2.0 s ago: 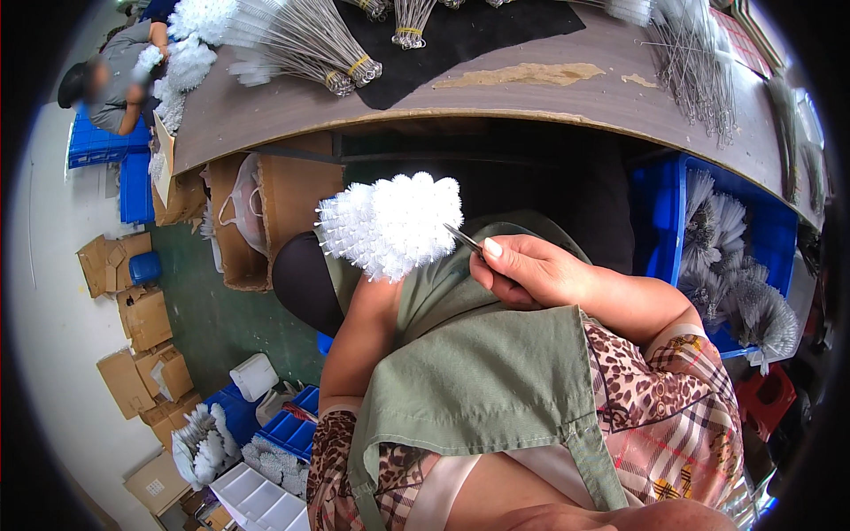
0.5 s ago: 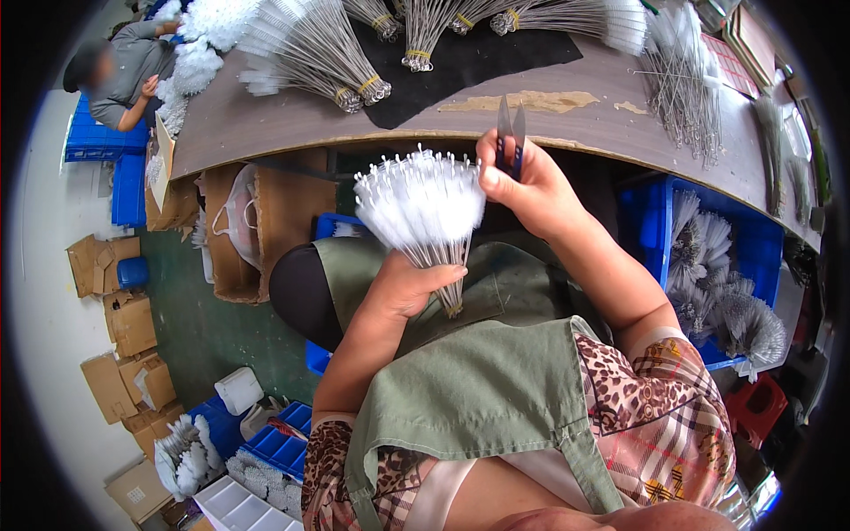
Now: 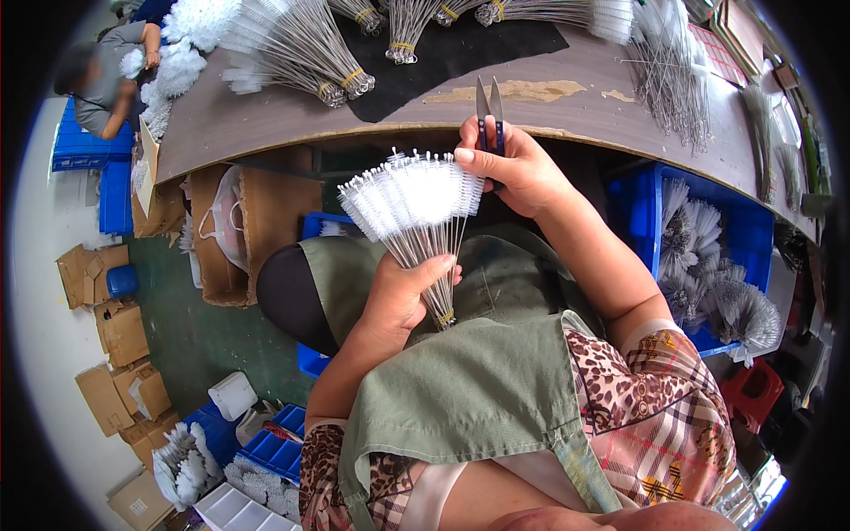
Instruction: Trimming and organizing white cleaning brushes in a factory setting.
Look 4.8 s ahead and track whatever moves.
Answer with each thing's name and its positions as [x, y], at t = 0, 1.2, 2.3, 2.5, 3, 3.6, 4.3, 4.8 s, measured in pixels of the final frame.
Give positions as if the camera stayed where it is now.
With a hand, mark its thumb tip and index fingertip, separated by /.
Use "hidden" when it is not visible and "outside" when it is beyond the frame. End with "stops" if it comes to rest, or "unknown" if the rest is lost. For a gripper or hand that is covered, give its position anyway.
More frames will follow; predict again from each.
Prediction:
bundle of white wire cleaning brushes: [420, 219] [417, 234] [444, 222] [436, 228] [439, 227] [444, 230] stops
blue-handled thread snips: [490, 122] [494, 144] [460, 104] [486, 130] [506, 140] [510, 139] [510, 146] [514, 158]
left hand: [446, 259]/[443, 245] [439, 267]/[440, 256] [467, 258]/[462, 243] [453, 258]/[454, 248] [455, 258]/[458, 249] [457, 264]/[455, 246] [451, 260]/[447, 250] [453, 262]/[450, 250]
right hand: [462, 158]/[466, 150] [471, 194]/[461, 171] [443, 138]/[458, 134] [469, 175]/[475, 168] [492, 183]/[492, 176] [488, 191]/[494, 175] [488, 190]/[493, 174] [497, 201]/[494, 180]

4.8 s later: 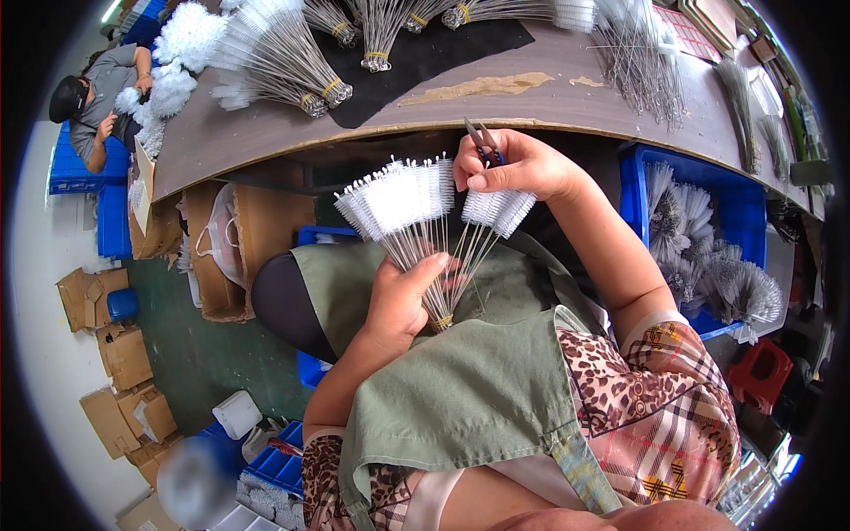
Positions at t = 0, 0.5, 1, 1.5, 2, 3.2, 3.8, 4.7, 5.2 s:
bundle of white wire cleaning brushes: [425, 226] [428, 225] [434, 228] [436, 231] [433, 231] [414, 205] [420, 205] [416, 206] [436, 225]
blue-handled thread snips: [485, 147] [485, 139] [471, 128] [479, 132] [478, 133] [467, 239] [450, 240] [450, 165] [450, 128]
left hand: [437, 257]/[433, 246] [437, 258]/[432, 247] [445, 258]/[440, 244] [446, 257]/[438, 244] [439, 254]/[433, 245] [421, 227]/[424, 226] [415, 228]/[421, 237] [425, 229]/[426, 221] [447, 248]/[444, 237]
right hand: [472, 190]/[468, 171] [474, 167]/[472, 175] [449, 177]/[452, 165] [457, 177]/[460, 168] [459, 160]/[458, 170] [470, 218]/[449, 253] [454, 221]/[446, 267] [485, 193]/[471, 234] [438, 165]/[455, 160]

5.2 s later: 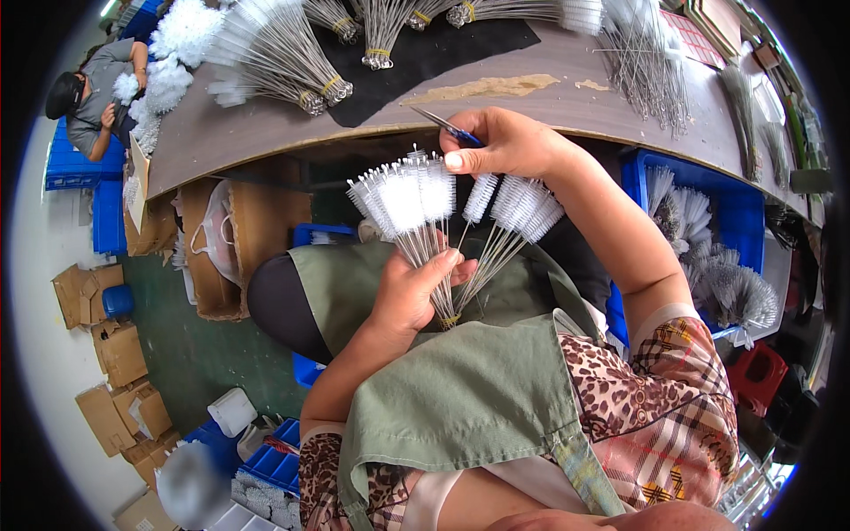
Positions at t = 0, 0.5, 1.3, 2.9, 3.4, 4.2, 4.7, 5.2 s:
blue-handled thread snips: [452, 130] [459, 133] [488, 137] [486, 137] [500, 151] [481, 141] [479, 145] [490, 145]
right hand: [439, 167]/[455, 162] [457, 173]/[452, 157] [468, 184]/[470, 169] [463, 190]/[457, 168] [483, 197]/[484, 187] [468, 211]/[443, 161] [466, 204]/[449, 171] [476, 198]/[463, 182]

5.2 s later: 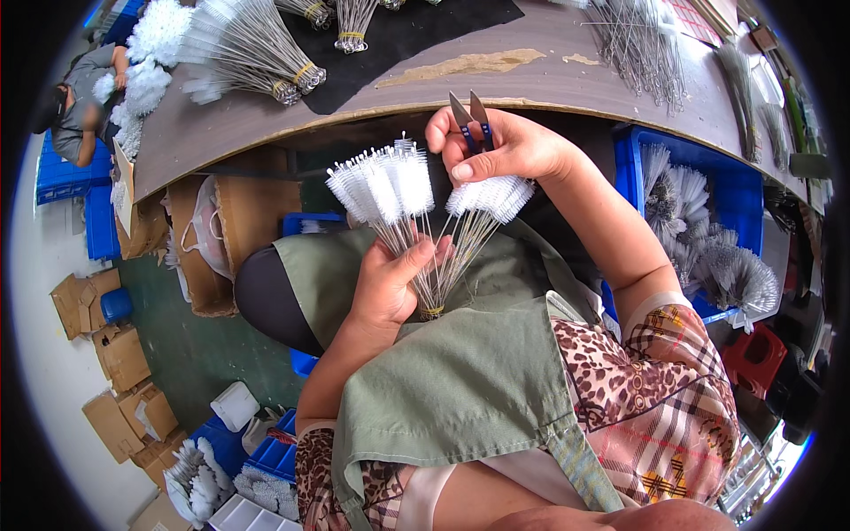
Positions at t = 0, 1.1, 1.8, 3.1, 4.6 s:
bundle of white wire cleaning brushes: [417, 220] [427, 218] [438, 212] [462, 214] [488, 212]
blue-handled thread snips: [473, 125] [461, 112] [485, 127] [537, 134] [528, 186]
left hand: [424, 244]/[419, 230] [434, 242]/[429, 228] [444, 244]/[432, 231] [461, 236]/[464, 228] [499, 247]/[494, 230]
right hand: [459, 182]/[445, 165] [440, 174]/[426, 149] [461, 185]/[458, 159] [505, 182]/[509, 167] [537, 202]/[576, 171]

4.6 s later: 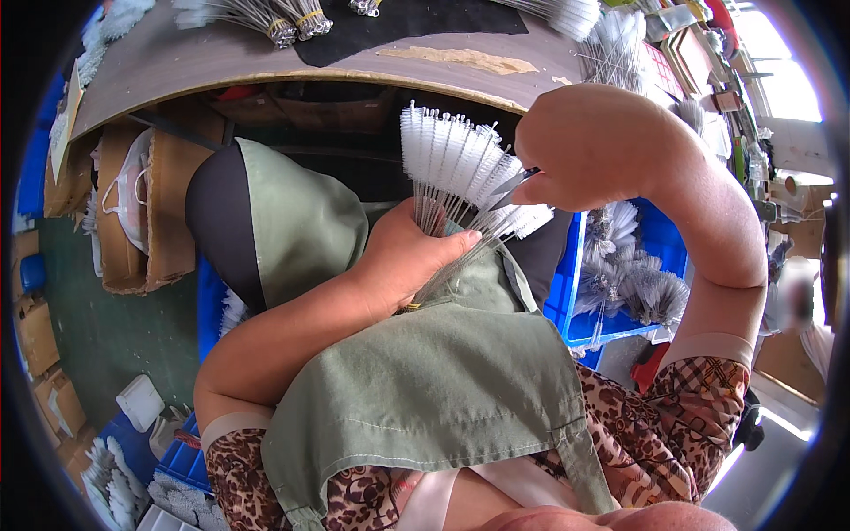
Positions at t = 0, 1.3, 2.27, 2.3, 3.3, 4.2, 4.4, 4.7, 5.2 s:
bundle of white wire cleaning brushes: [458, 202] [432, 199] [429, 201] [429, 202] [439, 207] [426, 209] [440, 205] [431, 198] [421, 200]
blue-handled thread snips: [521, 178] [490, 99] [502, 113] [502, 116] [497, 100] [456, 100] [470, 108] [484, 105] [464, 118]
left hand: [466, 237]/[460, 222] [435, 222]/[429, 214] [413, 226]/[408, 217] [413, 226]/[409, 217] [428, 223]/[428, 216] [420, 227]/[418, 219] [440, 219]/[437, 211] [421, 215]/[425, 206] [409, 216]/[413, 209]
right hand: [529, 193]/[566, 172] [453, 143]/[468, 125] [475, 160]/[472, 146] [476, 163]/[472, 148] [468, 125]/[471, 131] [451, 114]/[439, 125] [458, 129]/[449, 128] [460, 133]/[463, 127] [443, 140]/[448, 147]

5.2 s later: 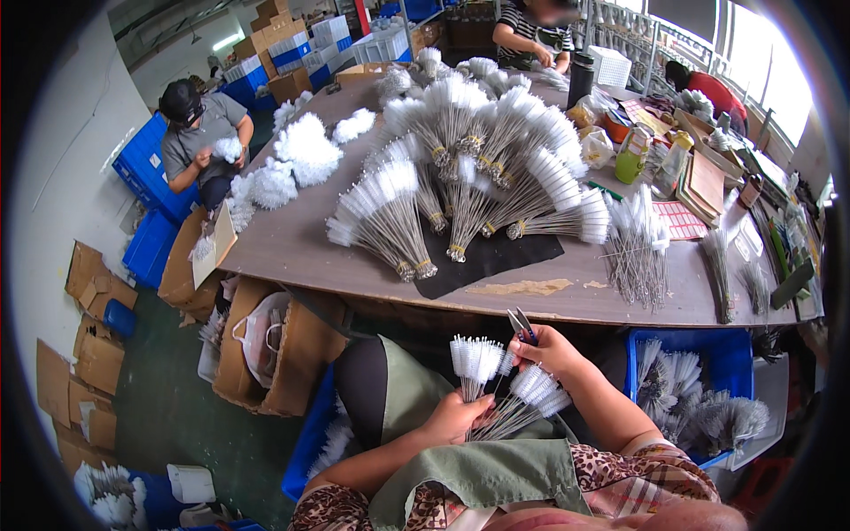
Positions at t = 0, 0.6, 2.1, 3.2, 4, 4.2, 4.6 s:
bundle of white wire cleaning brushes: [497, 388] [491, 388] [503, 391] [513, 374] [514, 377] [513, 381] [504, 390]
blue-handled thread snips: [523, 329] [518, 333] [535, 340] [550, 328] [543, 341] [546, 339] [535, 334]
left hand: [488, 399]/[492, 395] [486, 398]/[490, 398] [496, 402]/[496, 399] [502, 386]/[502, 383] [502, 393]/[501, 389] [501, 394]/[501, 391] [492, 399]/[494, 395]
right hand: [510, 346]/[514, 351] [506, 352]/[510, 354] [523, 365]/[521, 351] [538, 347]/[534, 335] [538, 352]/[532, 347] [537, 349]/[532, 345] [529, 350]/[521, 345]

